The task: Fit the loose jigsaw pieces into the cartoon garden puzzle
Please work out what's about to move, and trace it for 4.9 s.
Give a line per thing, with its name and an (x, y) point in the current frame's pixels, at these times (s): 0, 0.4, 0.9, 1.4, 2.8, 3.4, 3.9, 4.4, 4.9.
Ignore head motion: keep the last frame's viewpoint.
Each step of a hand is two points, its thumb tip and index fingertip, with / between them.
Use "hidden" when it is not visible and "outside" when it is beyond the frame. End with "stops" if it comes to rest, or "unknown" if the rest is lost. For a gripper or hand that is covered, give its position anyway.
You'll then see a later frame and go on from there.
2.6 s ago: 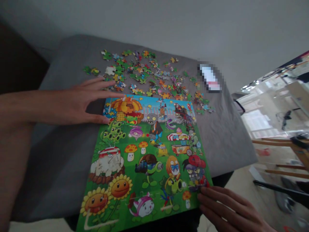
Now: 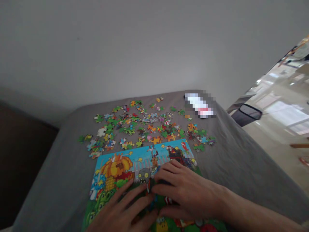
right hand: (158, 217)/(156, 196) (166, 186)/(163, 185) (176, 145)/(168, 145) (179, 142)/(172, 142) (181, 142)/(175, 141) (182, 142)/(177, 141) (182, 143)/(177, 142) (182, 144)/(177, 142) (182, 146)/(176, 143)

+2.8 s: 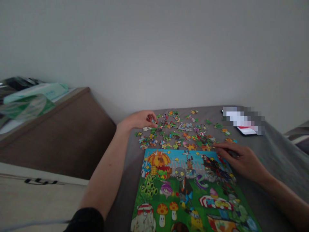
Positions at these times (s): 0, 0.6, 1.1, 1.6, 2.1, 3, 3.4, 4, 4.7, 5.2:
left hand: (155, 127)/(154, 123) (146, 134)/(146, 129) (139, 129)/(139, 123) (148, 142)/(145, 127) (142, 137)/(143, 127) (148, 140)/(146, 128) (148, 151)/(146, 129) (147, 137)/(148, 129) (146, 132)/(148, 130) (153, 139)/(155, 134)

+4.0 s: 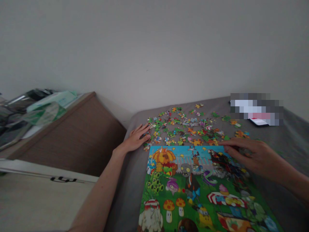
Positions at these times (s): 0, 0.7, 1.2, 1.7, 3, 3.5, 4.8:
left hand: (151, 135)/(152, 127) (149, 130)/(152, 128) (157, 137)/(159, 132) (156, 135)/(160, 128) (182, 128)/(179, 121) (174, 123)/(171, 114) (176, 122)/(172, 115)
right hand: (226, 148)/(217, 146) (226, 148)/(217, 147) (226, 148)/(216, 147) (225, 148)/(216, 146) (233, 137)/(226, 136) (231, 138)/(221, 137) (230, 138)/(220, 138)

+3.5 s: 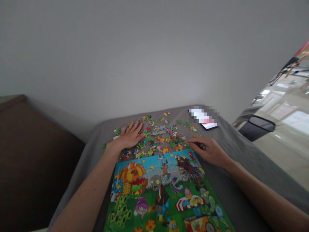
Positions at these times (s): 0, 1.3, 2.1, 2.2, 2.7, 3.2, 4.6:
orange and yellow jigsaw piece: (197, 138) (197, 138) (197, 138) (197, 138) (197, 138) (198, 138) (120, 182)
left hand: (145, 134)/(142, 124) (147, 133)/(143, 125) (149, 138)/(148, 128) (151, 140)/(150, 130) (155, 147)/(152, 137) (155, 147)/(153, 137) (138, 138)/(145, 125)
right hand: (191, 144)/(185, 144) (191, 144)/(184, 145) (205, 133)/(195, 129) (207, 133)/(196, 129) (210, 136)/(202, 134) (200, 138)/(199, 136) (121, 185)/(117, 188)

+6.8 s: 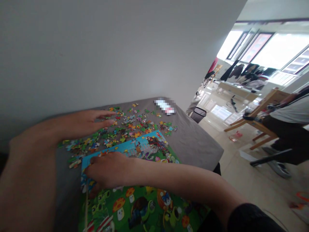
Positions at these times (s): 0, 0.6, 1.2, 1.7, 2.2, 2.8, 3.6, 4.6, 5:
left hand: (112, 120)/(115, 116) (109, 120)/(113, 112) (109, 120)/(113, 113) (110, 121)/(113, 115) (123, 127)/(124, 124) (135, 136)/(138, 131) (131, 138)/(137, 126) (140, 138)/(139, 125) (143, 138)/(141, 130)
right hand: (85, 196)/(91, 178) (83, 199)/(88, 174) (87, 191)/(92, 173) (85, 203)/(88, 168) (151, 114)/(147, 115) (150, 128)/(144, 124) (162, 119)/(155, 120) (149, 127)/(145, 125) (148, 128)/(145, 125)

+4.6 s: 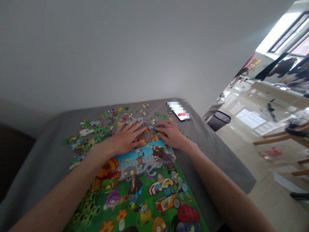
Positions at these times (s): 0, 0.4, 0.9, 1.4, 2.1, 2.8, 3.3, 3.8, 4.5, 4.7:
left hand: (145, 145)/(146, 128) (148, 146)/(148, 135) (147, 142)/(146, 131) (128, 133)/(131, 129) (125, 134)/(128, 129) (125, 136)/(130, 131) (121, 143)/(130, 132) (128, 141)/(136, 136) (130, 127)/(134, 124) (115, 139)/(123, 127)
right hand: (157, 133)/(153, 130) (156, 134)/(153, 130) (155, 130)/(150, 122) (148, 138)/(144, 134) (172, 122)/(164, 118) (170, 126)/(162, 121) (159, 133)/(153, 132) (144, 150)/(138, 146) (151, 144)/(145, 140) (154, 140)/(149, 139)

